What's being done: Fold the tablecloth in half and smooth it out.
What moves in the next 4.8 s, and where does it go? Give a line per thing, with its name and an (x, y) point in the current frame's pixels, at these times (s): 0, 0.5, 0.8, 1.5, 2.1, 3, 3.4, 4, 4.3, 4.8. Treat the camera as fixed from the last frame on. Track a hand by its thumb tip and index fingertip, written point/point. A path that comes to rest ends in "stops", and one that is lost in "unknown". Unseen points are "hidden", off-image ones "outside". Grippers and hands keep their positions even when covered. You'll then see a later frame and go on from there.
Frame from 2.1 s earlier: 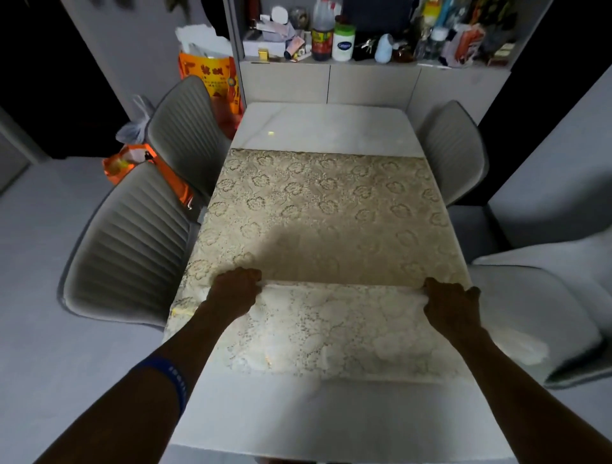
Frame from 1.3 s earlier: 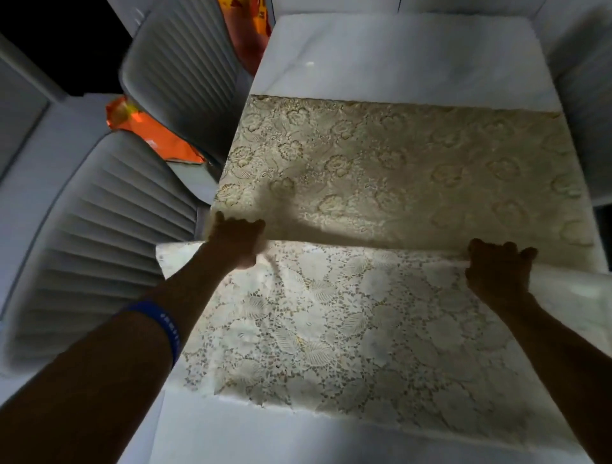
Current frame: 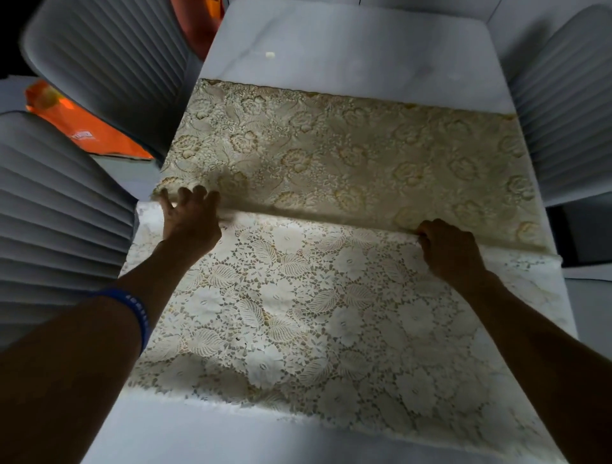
cream and gold lace tablecloth: (344, 244) (335, 245) (342, 255) (342, 255) (342, 255) (342, 255) (342, 255) (342, 255) (343, 263) (348, 318)
left hand: (208, 222)/(214, 201) (295, 263)/(286, 236) (356, 277)/(342, 239) (374, 286)/(358, 249) (289, 373)/(271, 331) (243, 448)/(255, 392) (260, 459)/(254, 395) (255, 440)/(261, 394) (249, 434)/(249, 392) outside
right hand: (421, 237)/(420, 235) (421, 245)/(422, 231) (417, 265)/(424, 242) (489, 266)/(500, 245) (350, 383)/(358, 345) outside/(374, 416) outside/(371, 416) outside/(401, 422) outside/(433, 428) outside

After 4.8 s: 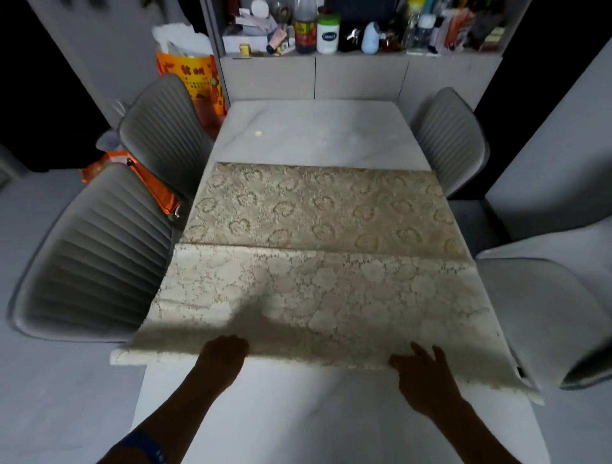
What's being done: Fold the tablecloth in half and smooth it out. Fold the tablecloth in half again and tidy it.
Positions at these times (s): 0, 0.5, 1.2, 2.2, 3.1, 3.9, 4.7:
cream and gold lace tablecloth: (323, 268) (314, 284) (320, 251) (320, 236) (312, 228) stops
left hand: (234, 366)/(245, 356) (222, 325)/(221, 318) (241, 218)/(244, 215) (255, 194)/(257, 193) (295, 202)/(291, 196) (321, 235)/(322, 230) (306, 260)/(301, 240)
right hand: (401, 369)/(387, 351) (441, 331)/(421, 315) (388, 226)/(381, 217) (376, 188)/(377, 189) (330, 204)/(330, 195) (328, 206)/(331, 193) (366, 267)/(370, 253)

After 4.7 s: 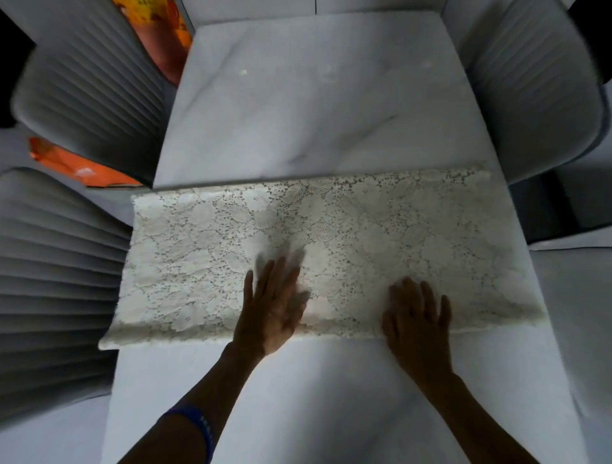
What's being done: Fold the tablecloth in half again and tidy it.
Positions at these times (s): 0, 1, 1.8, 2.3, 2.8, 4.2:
cream and gold lace tablecloth: (323, 256) (278, 259) (291, 275) (279, 286) (304, 337) (330, 247)
left hand: (299, 309)/(293, 275) (296, 336)/(296, 299) (265, 344)/(273, 311) (168, 308)/(165, 294) (210, 452)/(197, 403) (338, 225)/(334, 180)
right hand: (384, 318)/(391, 294) (399, 256)/(414, 215) (336, 354)/(352, 320) (316, 377)/(327, 353) (373, 420)/(387, 383) (365, 180)/(369, 159)

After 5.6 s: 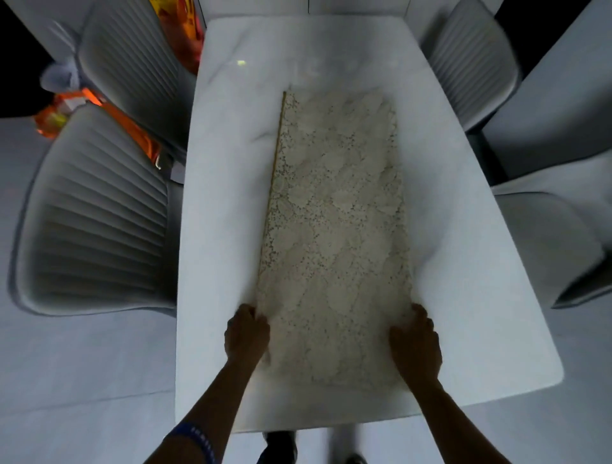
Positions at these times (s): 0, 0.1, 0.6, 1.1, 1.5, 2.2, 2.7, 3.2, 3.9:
cream and gold lace tablecloth: (335, 239) (338, 247) (359, 267) (351, 210) (344, 201) (346, 201) (342, 207) stops
left hand: (260, 318)/(259, 319) (264, 326)/(263, 333) (286, 364)/(294, 354) (276, 279)/(277, 280) (285, 267)/(278, 282) (281, 269)/(276, 289) (340, 264)/(321, 229) (322, 311)/(317, 272) (315, 259)/(310, 232)
right hand: (396, 331)/(410, 314) (411, 333)/(416, 324) (454, 353)/(444, 335) (444, 264)/(443, 261) (417, 243)/(415, 249) (420, 241)/(419, 246) (366, 263)/(381, 233) (374, 307)/(372, 276) (379, 255)/(384, 229)

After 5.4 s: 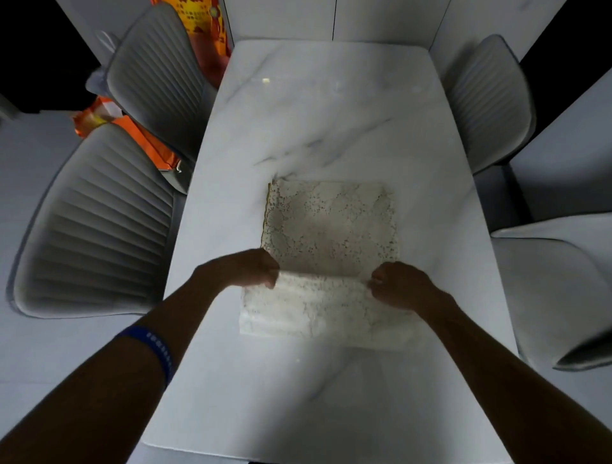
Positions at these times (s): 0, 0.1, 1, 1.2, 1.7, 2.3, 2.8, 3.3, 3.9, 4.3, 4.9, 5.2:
cream and gold lace tablecloth: (328, 265) (332, 258) (332, 261) (327, 267) (325, 270) (325, 270) (322, 273) (324, 273) (319, 251) (319, 251) (329, 255) (327, 257)
left hand: (273, 280)/(268, 283) (278, 254)/(272, 253) (260, 294)/(256, 308) (252, 308)/(250, 320) (316, 288)/(311, 258) (294, 351)/(303, 305) (292, 346)/(308, 321) (281, 260)/(290, 254) (302, 265)/(293, 231) (304, 278)/(301, 241) (308, 288)/(308, 232) (272, 232)/(263, 214)
right hand: (374, 282)/(382, 290) (376, 264)/(377, 267) (389, 302)/(390, 295) (391, 302)/(395, 307) (336, 288)/(349, 259) (349, 363)/(336, 318) (364, 347)/(346, 322) (375, 260)/(354, 252) (335, 266)/(347, 231) (340, 270)/(352, 251) (361, 227)/(367, 227) (366, 230)/(368, 227)

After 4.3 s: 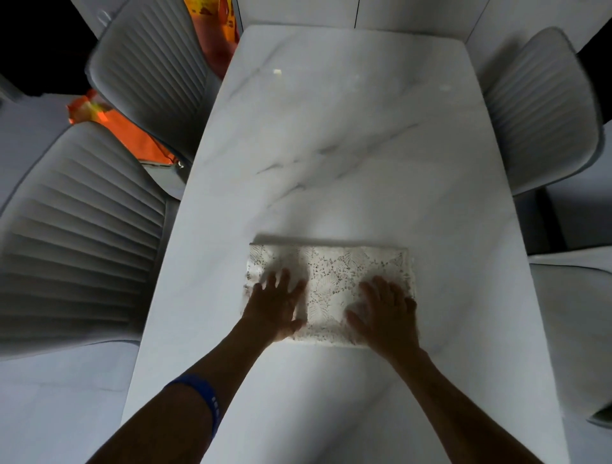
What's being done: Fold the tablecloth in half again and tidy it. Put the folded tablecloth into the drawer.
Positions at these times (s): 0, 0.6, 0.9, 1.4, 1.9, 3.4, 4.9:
cream and gold lace tablecloth: (330, 295) (338, 294) (337, 296) (337, 298) (337, 298) (331, 324) (284, 350)
left hand: (307, 318)/(306, 272) (311, 330)/(315, 262) (272, 258)/(263, 234) (280, 255)/(285, 241) (311, 285)/(312, 245) (253, 327)/(260, 321) (208, 384)/(200, 348)
right hand: (351, 311)/(366, 285) (379, 257)/(386, 257) (384, 262)/(387, 258) (395, 263)/(387, 254) (375, 281)/(371, 251) (394, 315)/(406, 304) (347, 333)/(356, 315)

